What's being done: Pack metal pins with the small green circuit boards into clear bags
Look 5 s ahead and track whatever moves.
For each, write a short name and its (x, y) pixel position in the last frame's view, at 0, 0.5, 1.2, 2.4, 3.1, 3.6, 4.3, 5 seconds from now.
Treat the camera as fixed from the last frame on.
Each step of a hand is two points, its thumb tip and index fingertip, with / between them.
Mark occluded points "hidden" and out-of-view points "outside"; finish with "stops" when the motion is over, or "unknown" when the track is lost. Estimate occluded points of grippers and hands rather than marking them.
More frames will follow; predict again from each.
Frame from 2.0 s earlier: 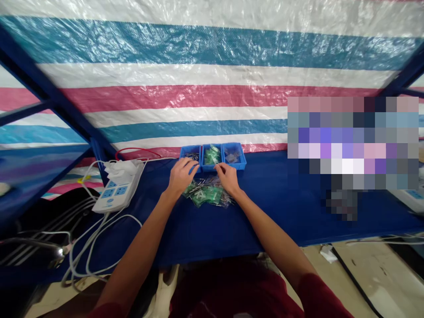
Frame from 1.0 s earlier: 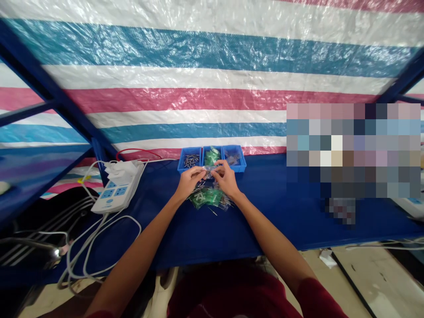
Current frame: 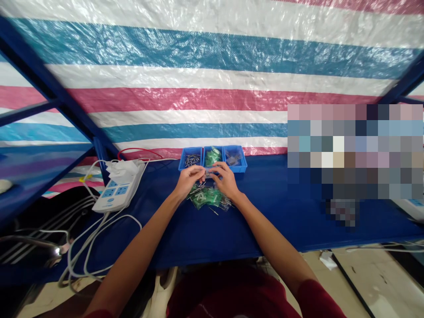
small clear plastic bag: (209, 173) (226, 155) hidden hidden hidden hidden hidden hidden
small clear plastic bag: hidden hidden (218, 183) (207, 173) (210, 174) (208, 174) (209, 172) (231, 154)
left hand: (205, 171)/(205, 170) (195, 164)/(198, 171) (198, 167)/(200, 173) (205, 171)/(206, 173) (208, 175)/(206, 174) (206, 175)/(207, 171) (206, 172)/(204, 174) (200, 167)/(201, 170)
right hand: (211, 174)/(208, 173) (219, 164)/(218, 164) (218, 182)/(221, 180) (211, 173)/(209, 174) (212, 171)/(211, 172) (211, 172)/(210, 172) (212, 172)/(209, 168) (222, 161)/(218, 167)

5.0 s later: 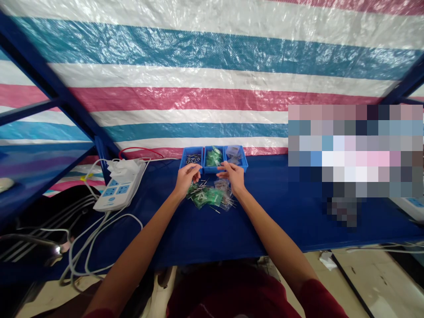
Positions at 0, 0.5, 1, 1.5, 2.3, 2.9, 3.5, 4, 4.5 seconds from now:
small clear plastic bag: hidden (219, 183) (218, 179) (210, 170) stops
right hand: (223, 161)/(219, 167) (218, 184)/(222, 180) (217, 173)/(217, 174) (213, 172)/(214, 168) (214, 170)/(213, 173) (216, 169)/(214, 165) (212, 171)/(212, 175) (213, 170)/(210, 169) (212, 170)/(211, 170)

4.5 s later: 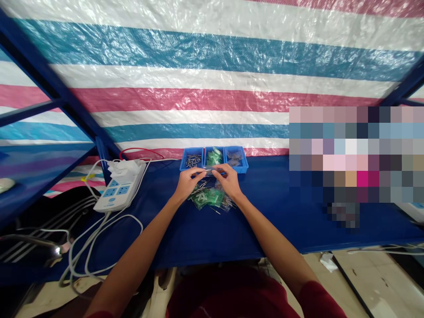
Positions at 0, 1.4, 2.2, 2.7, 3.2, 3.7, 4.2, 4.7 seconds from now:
small clear plastic bag: hidden (218, 184) (214, 175) (210, 171) (209, 172) (210, 173) (210, 174) (209, 171)
left hand: (206, 172)/(206, 173) (201, 170)/(203, 170) (210, 176)/(211, 173) (206, 172)/(205, 166) (205, 172)/(201, 166) (206, 173)/(205, 162) (206, 172)/(205, 173) (204, 169)/(204, 169)
right hand: (213, 171)/(212, 170) (219, 181)/(221, 180) (218, 167)/(219, 168) (213, 172)/(213, 174) (212, 172)/(210, 170) (213, 171)/(213, 174) (214, 171)/(212, 174) (217, 171)/(213, 167)

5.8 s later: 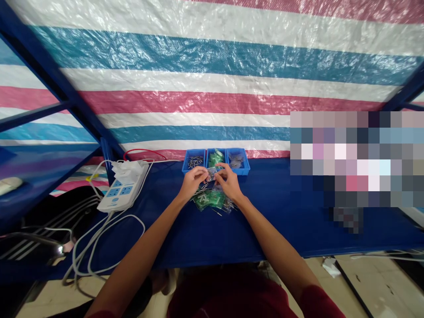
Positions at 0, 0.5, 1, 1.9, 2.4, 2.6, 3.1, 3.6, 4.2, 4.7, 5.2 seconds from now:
small clear plastic bag: hidden hidden hidden (217, 171) (211, 177) stops
left hand: (209, 174)/(208, 173) (197, 166)/(201, 170) (199, 168)/(202, 172) (203, 170)/(205, 172) (210, 175)/(210, 176) (210, 175)/(210, 175) (210, 174)/(209, 172) (208, 171)/(209, 175) (209, 174)/(209, 174) stops
right hand: (215, 174)/(212, 169) (219, 168)/(219, 173) (221, 177)/(221, 177) (220, 171)/(221, 173) (213, 174)/(215, 175) (213, 175)/(214, 177) (213, 175)/(213, 176) (213, 175)/(212, 176) (213, 176)/(212, 171) (217, 174)/(212, 172) (215, 175)/(214, 170)

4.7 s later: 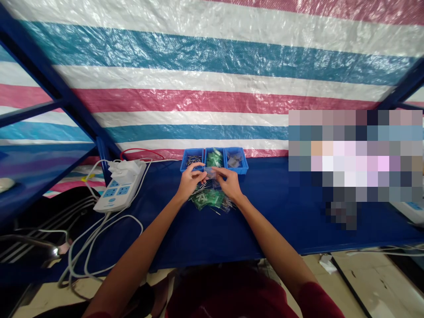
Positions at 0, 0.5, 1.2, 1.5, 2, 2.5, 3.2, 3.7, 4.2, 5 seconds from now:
small clear plastic bag: hidden hidden hidden hidden hidden (218, 184) (210, 178) (209, 174) stops
left hand: (208, 173)/(207, 168) (209, 175)/(209, 171) (211, 177)/(209, 177) (208, 172)/(207, 168) (201, 169)/(203, 171) (199, 169)/(201, 171) (207, 174)/(207, 167) (208, 172)/(206, 175) (208, 173)/(206, 180) (200, 166)/(202, 172)
right hand: (215, 174)/(210, 172) (213, 174)/(213, 169) (213, 174)/(211, 173) (214, 175)/(210, 173) (214, 174)/(216, 178) (217, 182)/(221, 180) (213, 176)/(213, 178) (211, 176)/(210, 176) (214, 176)/(209, 172) (213, 173)/(213, 178)

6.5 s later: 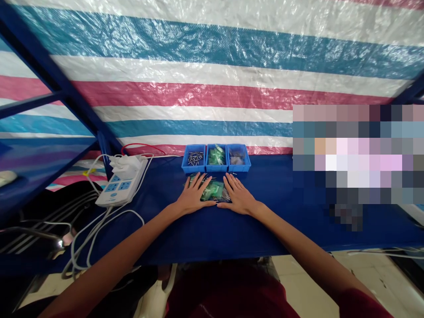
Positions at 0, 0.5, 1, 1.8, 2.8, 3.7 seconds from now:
left hand: (215, 202)/(211, 177) (218, 193)/(212, 176) (219, 195)/(215, 177) (208, 167)/(209, 169) (207, 167)/(207, 168) (210, 168)/(208, 177)
right hand: (217, 205)/(223, 178) (234, 176)/(235, 175) (237, 176)/(236, 175) (214, 167)/(215, 168) (219, 163)/(217, 172) (216, 168)/(216, 172)

